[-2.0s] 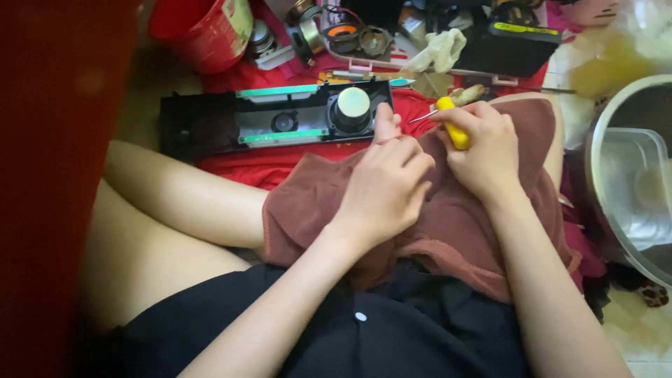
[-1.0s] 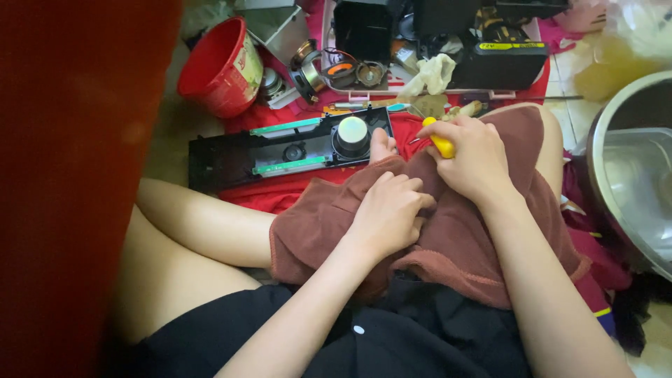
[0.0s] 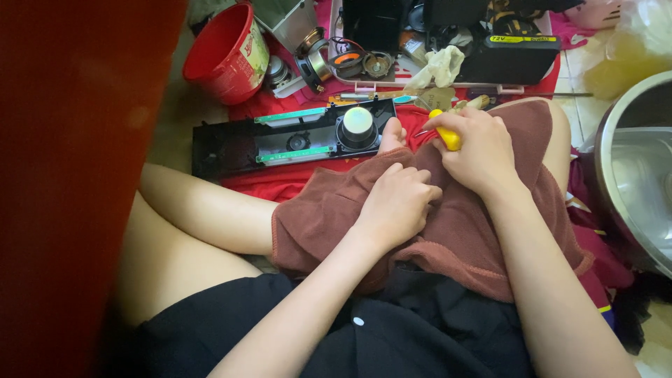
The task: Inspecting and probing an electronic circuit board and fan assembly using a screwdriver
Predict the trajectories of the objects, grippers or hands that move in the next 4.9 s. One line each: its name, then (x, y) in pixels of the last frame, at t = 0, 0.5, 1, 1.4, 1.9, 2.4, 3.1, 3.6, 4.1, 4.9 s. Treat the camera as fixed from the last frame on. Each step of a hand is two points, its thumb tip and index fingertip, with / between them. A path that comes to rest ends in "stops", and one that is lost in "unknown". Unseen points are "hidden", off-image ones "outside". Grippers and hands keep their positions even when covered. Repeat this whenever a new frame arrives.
left hand: (424, 205)/(432, 202) (425, 201)/(431, 203) (433, 186)/(436, 183) (429, 187)/(431, 174) (422, 214)/(431, 199) (411, 222)/(426, 208) (405, 227)/(438, 198) (413, 213)/(430, 211) (425, 213)/(426, 213) (431, 210)/(431, 211)

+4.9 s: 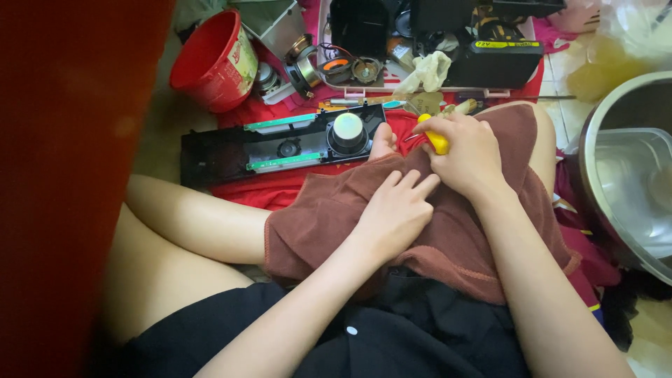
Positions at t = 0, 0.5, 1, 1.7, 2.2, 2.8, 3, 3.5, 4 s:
yellow and red screwdriver: (437, 140) (436, 138) (455, 128) (426, 125) (419, 132) (425, 133) (423, 132) (426, 130) (420, 134)
left hand: (423, 211)/(423, 211) (419, 208)/(419, 212) (398, 170)/(400, 172) (326, 165)/(335, 176) (335, 165)/(345, 177) (339, 162)/(348, 178) (336, 162)/(346, 177) (336, 157)/(350, 170) (337, 158)/(348, 162)
right hand: (424, 148)/(417, 134) (426, 148)/(416, 133) (435, 135)/(430, 116) (471, 85)/(437, 107) (458, 93)/(426, 112) (466, 88)/(433, 111) (462, 88)/(431, 112) (466, 89)/(433, 111) (460, 91)/(429, 112)

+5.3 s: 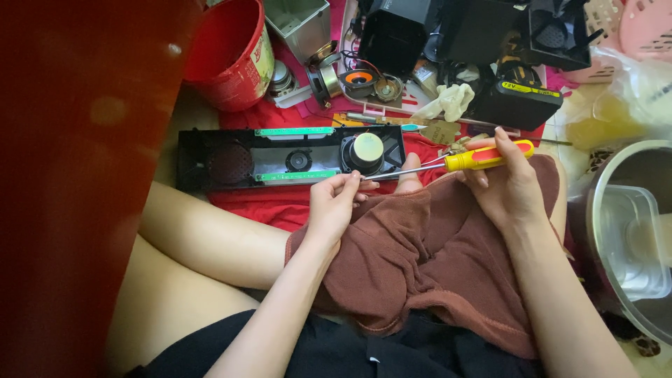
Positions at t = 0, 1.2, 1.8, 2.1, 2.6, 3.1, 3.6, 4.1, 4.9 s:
yellow and red screwdriver: (458, 162) (458, 166) (457, 164) (455, 164) (446, 166) (458, 164) (457, 164) (455, 167) (511, 155)
left hand: (360, 171)/(368, 176) (371, 181)/(364, 174) (372, 179)/(362, 173) (354, 168)/(358, 173) (346, 171)/(354, 179) (349, 167)/(363, 176) (352, 166)/(363, 181) (352, 164)/(362, 185) (341, 168)/(356, 188)
right hand: (508, 132)/(471, 141) (491, 140)/(469, 148) (491, 139)/(470, 146) (487, 139)/(469, 144) (460, 154)/(461, 157) (469, 153)/(466, 149) (467, 152)/(464, 147) (464, 158)/(462, 154) (530, 147)/(523, 141)

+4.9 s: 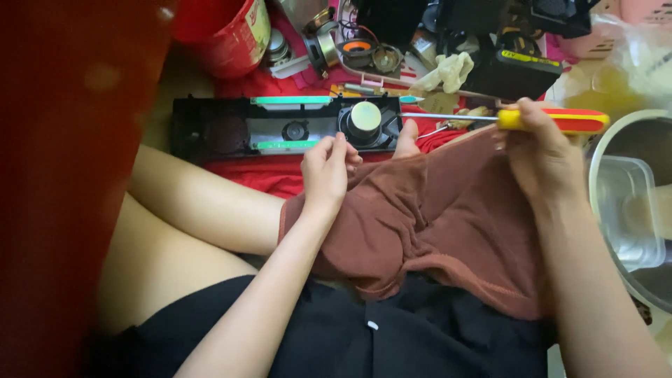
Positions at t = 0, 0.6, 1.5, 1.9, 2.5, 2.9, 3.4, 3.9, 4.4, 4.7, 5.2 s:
yellow and red screwdriver: (510, 120) (470, 91) (448, 95) (446, 96) (440, 78) (418, 53) (405, 49) (408, 71) (401, 79) stops
left hand: (339, 136)/(354, 157) (371, 148)/(369, 112) (375, 153)/(375, 116) (376, 154)/(376, 117) (376, 156)/(376, 118) (375, 159)/(375, 125) (398, 93)/(388, 80) (397, 96)/(394, 91) (392, 99)/(389, 94) (388, 99)/(384, 85) (391, 102)/(386, 86)
right hand: (530, 109)/(522, 104) (483, 80)/(484, 81) (452, 80)/(459, 85) (450, 81)/(458, 85) (423, 75)/(428, 83) (400, 66)/(421, 67) (389, 55)/(409, 58) (393, 51)/(435, 49) (402, 70)/(420, 51) (392, 76)/(420, 41) (395, 51)/(436, 45)

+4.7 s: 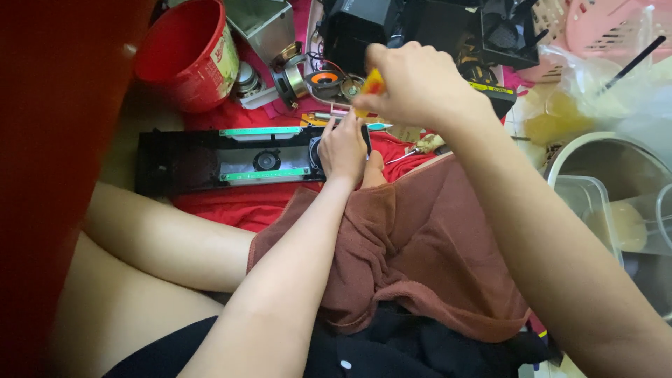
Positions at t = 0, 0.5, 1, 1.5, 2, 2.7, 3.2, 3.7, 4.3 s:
right hand: (359, 104)/(383, 70) (361, 80)/(398, 73) (358, 95)/(381, 81) (372, 114)/(365, 95) (362, 104)/(373, 89) (373, 96)/(389, 71) (375, 88)/(395, 75) (384, 113)/(390, 88) (367, 99)/(397, 82)

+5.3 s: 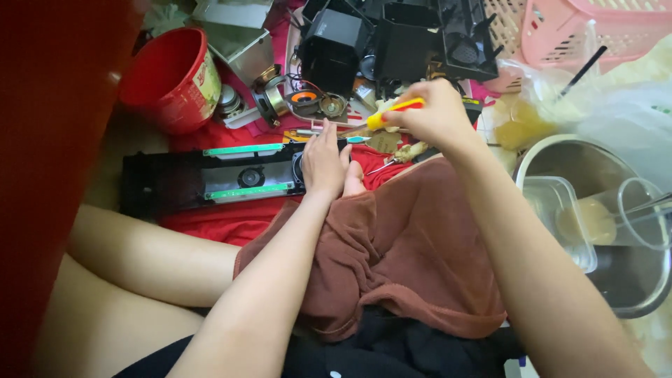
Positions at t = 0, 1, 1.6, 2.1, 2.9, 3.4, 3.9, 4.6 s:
yellow and red screwdriver: (380, 120) (431, 116) (437, 136) (440, 135) (455, 141) (448, 140) (444, 136) (444, 135)
left hand: (350, 147)/(332, 124) (400, 232)/(405, 223) (404, 240)/(403, 235) (405, 240)/(406, 241) (358, 175)/(365, 176) (348, 168)/(359, 178) (345, 168)/(357, 179) (355, 171)/(361, 182)
right hand: (386, 121)/(395, 113) (471, 114)/(462, 105) (473, 118)/(456, 121) (471, 112)/(462, 119) (497, 112)/(470, 126) (489, 108)/(468, 124) (486, 106)/(466, 120) (484, 106)/(467, 117)

